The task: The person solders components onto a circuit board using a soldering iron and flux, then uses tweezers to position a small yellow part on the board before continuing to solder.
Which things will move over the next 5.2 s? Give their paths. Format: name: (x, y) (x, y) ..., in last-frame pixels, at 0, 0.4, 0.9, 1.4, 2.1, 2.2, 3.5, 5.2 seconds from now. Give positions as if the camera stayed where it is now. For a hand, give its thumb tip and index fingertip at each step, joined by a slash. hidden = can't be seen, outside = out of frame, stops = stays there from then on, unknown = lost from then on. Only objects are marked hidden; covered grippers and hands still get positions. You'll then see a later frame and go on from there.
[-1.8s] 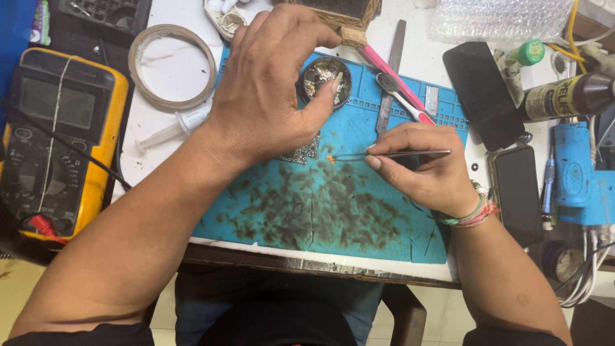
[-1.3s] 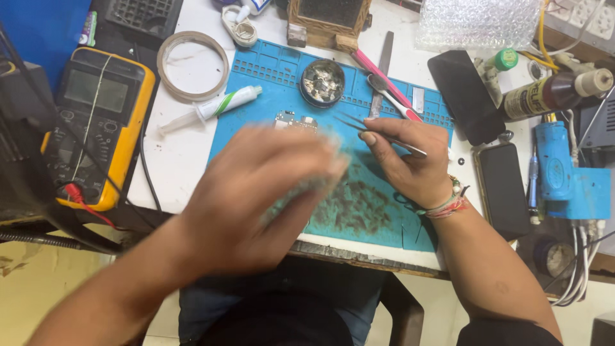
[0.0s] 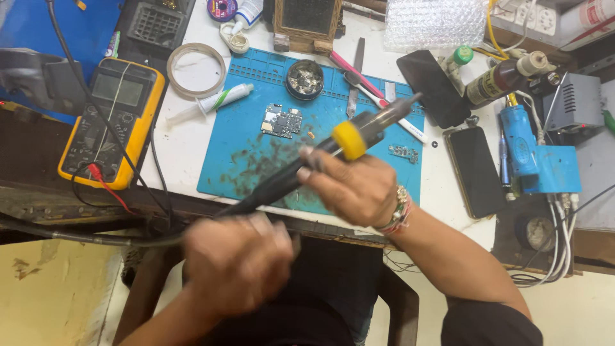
black hot air gun with yellow collar: (312, 165) (304, 149) (229, 44) (227, 44) (237, 54) (237, 54) (234, 52) (241, 63)
metal tweezers: hidden hidden (366, 121) (360, 134) (356, 138) stops
left hand: (298, 248)/(287, 227) (297, 166)/(288, 126) (245, 1)/(242, 36) (252, 16)/(251, 47) (266, 33)/(261, 63) (269, 35)/(264, 65) (265, 29)/(263, 61) (273, 42)/(272, 72)
right hand: (312, 174)/(304, 167) (338, 181)/(354, 166) (346, 122)/(343, 107) (342, 136)/(345, 128) (338, 138)/(340, 128) stops

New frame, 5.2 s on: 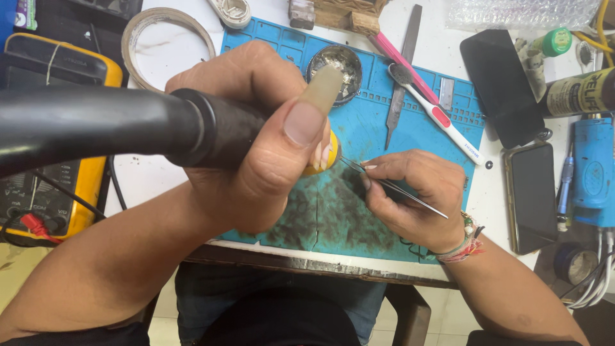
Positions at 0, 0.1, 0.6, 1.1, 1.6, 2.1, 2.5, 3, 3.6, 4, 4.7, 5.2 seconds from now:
black hot air gun with yellow collar: (245, 136) (240, 132) (250, 141) (238, 135) (235, 131) (245, 138) (229, 128) (240, 132) (237, 129) (238, 130) (230, 135) (203, 125)
left hand: (309, 106)/(299, 142) (305, 102)/(295, 139) (314, 113)/(299, 146) (308, 109)/(295, 144) (305, 101)/(292, 137) (314, 113)/(300, 147) (298, 96)/(286, 135) (305, 104)/(295, 139) (308, 97)/(295, 140) (306, 100)/(297, 140) (301, 103)/(288, 141) (274, 92)/(274, 128)

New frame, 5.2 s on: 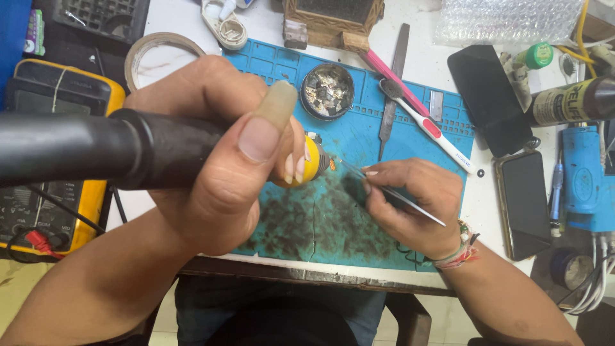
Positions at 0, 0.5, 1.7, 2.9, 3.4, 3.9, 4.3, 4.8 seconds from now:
black hot air gun with yellow collar: (202, 154) (193, 161) outside outside hidden hidden hidden hidden
metal tweezers: (392, 192) (398, 185) (401, 208) (394, 205) (396, 207) (414, 178) (416, 183) (416, 189)
round black tin of small parts: (327, 91) (327, 91) (327, 91) (327, 91) (327, 91) (333, 128) (360, 170) (365, 181)
left hand: (268, 121)/(269, 152) (240, 134)/(251, 154) outside (309, 236)/(303, 213) (319, 204)/(309, 163) (334, 143)/(312, 79) (352, 175)/(338, 124) (364, 179)/(342, 138)
right hand: (370, 185)/(375, 177) (376, 177)/(382, 170) (378, 197)/(385, 195) (373, 200)/(375, 193) (374, 197)/(379, 190) (392, 170)/(402, 160) (395, 169)/(406, 163) (393, 169)/(405, 168)

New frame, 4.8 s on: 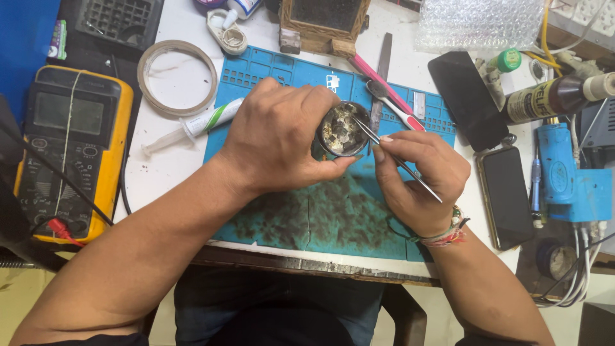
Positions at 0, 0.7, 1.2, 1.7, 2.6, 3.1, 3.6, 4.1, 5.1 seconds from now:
metal tweezers: (398, 160) (398, 156) (394, 161) (392, 160) (379, 158) (379, 158) (377, 159) (377, 160) (390, 157)
round black tin of small parts: (343, 130) (346, 130) (346, 133) (345, 133) (311, 98) stops
left hand: (350, 153)/(328, 113) (357, 159)/(326, 116) (357, 158)/(326, 119) (352, 160)/(330, 111) (305, 145)/(306, 129) (311, 165)/(307, 152) (311, 169)/(302, 156) (313, 170)/(302, 154) (316, 179)/(312, 151)
right hand: (377, 145)/(386, 140) (377, 143)/(386, 135) (374, 146)/(382, 137) (372, 146)/(377, 137) (365, 166)/(361, 153) (363, 164)/(359, 157) (361, 166)/(358, 158) (360, 166)/(357, 159) (369, 155)/(370, 149)

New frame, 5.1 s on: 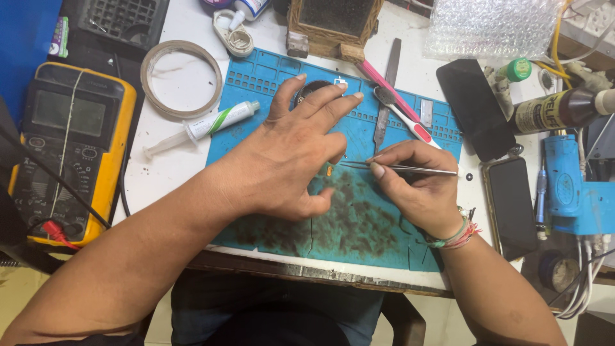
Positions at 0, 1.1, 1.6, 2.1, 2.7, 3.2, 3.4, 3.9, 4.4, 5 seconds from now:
metal tweezers: (399, 168) (369, 158) stops
soldering iron with dark handle: hidden hidden hidden hidden hidden (529, 153) (447, 157) (412, 168) (432, 197) (421, 209)
small yellow-orange flex part: (330, 171) (330, 171) (330, 171) (330, 171) (330, 171) (330, 171) (330, 171) (337, 180) stops
left hand: (324, 190)/(322, 161) (77, 64)/(63, 65) (52, 80)/(42, 75) (59, 94)/(51, 81) (277, 215)/(278, 173) (380, 294)/(380, 272) (328, 191)/(317, 188) (319, 200)/(313, 190) (320, 200)/(319, 188) (319, 202)/(327, 184)
right hand: (378, 165)/(379, 160) (375, 179)/(381, 162) (380, 191)/(387, 178) (380, 196)/(386, 185) (379, 221)/(398, 200) (553, 221)/(522, 134) (465, 184)/(449, 150) (381, 190)/(404, 160) (420, 197)/(424, 185) (398, 209)/(403, 202)

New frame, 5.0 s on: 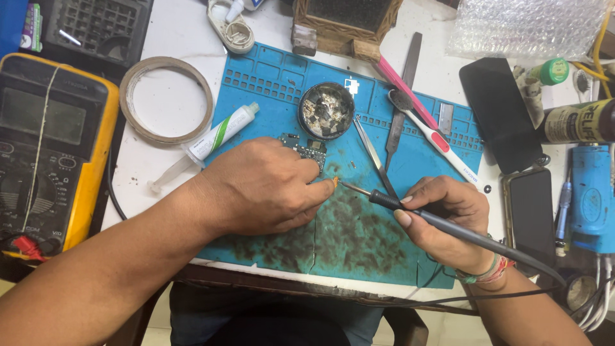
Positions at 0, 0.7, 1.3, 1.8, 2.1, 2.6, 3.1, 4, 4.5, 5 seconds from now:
left hand: (314, 206)/(325, 186) (310, 209)/(323, 187) (310, 210)/(321, 188) (310, 210)/(322, 188) (310, 210)/(315, 192) (310, 212)/(322, 190) (310, 212)/(314, 195) stops

